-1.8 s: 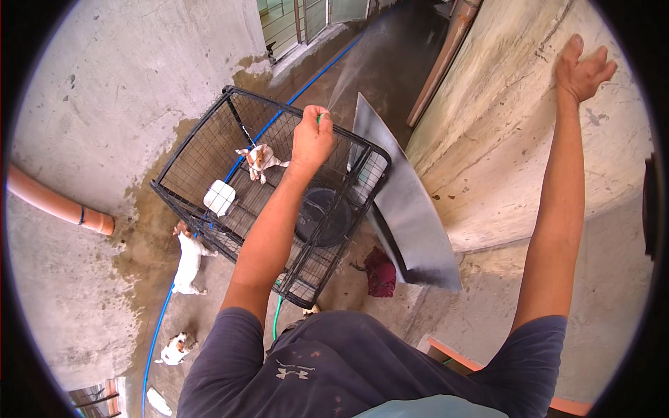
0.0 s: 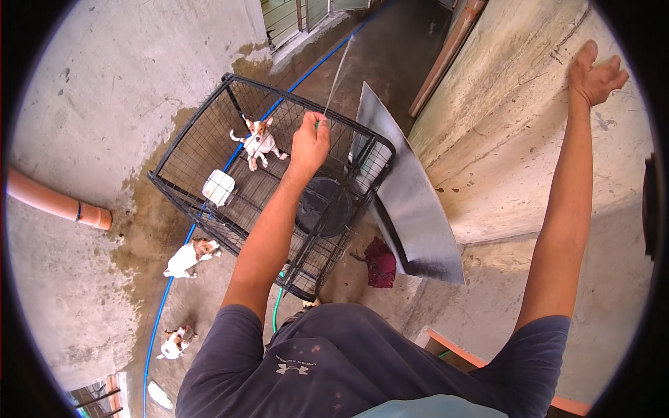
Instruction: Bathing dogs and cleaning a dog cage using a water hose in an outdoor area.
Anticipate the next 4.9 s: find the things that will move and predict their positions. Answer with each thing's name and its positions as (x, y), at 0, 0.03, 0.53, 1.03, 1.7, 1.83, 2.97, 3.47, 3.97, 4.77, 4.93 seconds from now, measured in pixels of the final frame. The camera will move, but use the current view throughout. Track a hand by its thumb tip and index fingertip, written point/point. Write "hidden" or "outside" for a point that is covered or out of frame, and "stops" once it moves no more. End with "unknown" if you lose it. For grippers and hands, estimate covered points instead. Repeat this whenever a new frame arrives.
green garden hose: (277, 305) (277, 305) (276, 306) (276, 308) (273, 307) (271, 308) (283, 310) (277, 311) (281, 330) (267, 358) (261, 353)
left hand: (323, 121)/(321, 120) (323, 121)/(321, 120) (320, 120)/(319, 120) (316, 118)/(313, 118) (312, 115)/(310, 115) (312, 118)/(311, 117) (333, 147)/(333, 147) (318, 151)/(318, 153) (286, 248)/(284, 246) (304, 257)/(307, 254) (307, 260)/(309, 258)

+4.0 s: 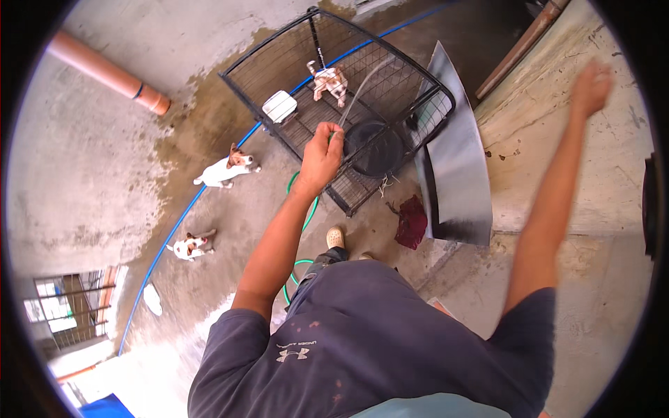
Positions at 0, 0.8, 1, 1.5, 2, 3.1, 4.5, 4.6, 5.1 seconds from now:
green garden hose: (310, 214) (278, 257) (274, 251) (256, 256) (252, 253) (221, 259) (238, 305) (239, 301) (234, 306)
left hand: (346, 134)/(344, 134) (357, 157)/(359, 157) (358, 162)/(360, 161) (334, 140)/(346, 142) (353, 128)/(352, 129) (167, 323)/(165, 325) (212, 376)/(223, 378) (211, 374)/(221, 377) (217, 384)/(228, 386)

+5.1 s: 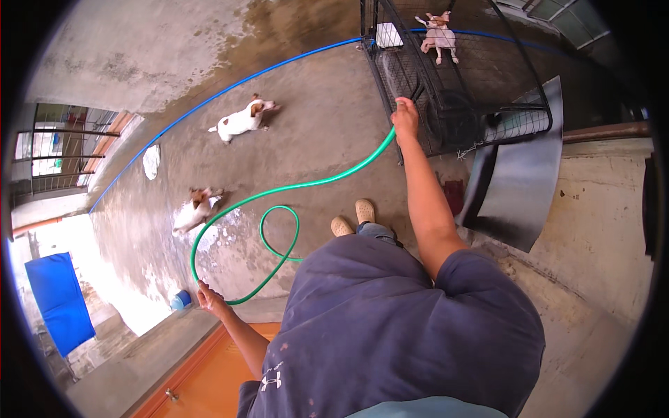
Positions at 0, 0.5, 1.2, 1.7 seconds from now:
green garden hose: (272, 191) (266, 201) (242, 226) (244, 212)
left hand: (198, 280)/(208, 286) (207, 292)/(218, 298) (203, 301)/(213, 304) (207, 301)/(217, 301)
right hand: (400, 101)/(394, 99) (370, 94)/(367, 92) (271, 115)/(270, 114) (344, 86)/(343, 85)

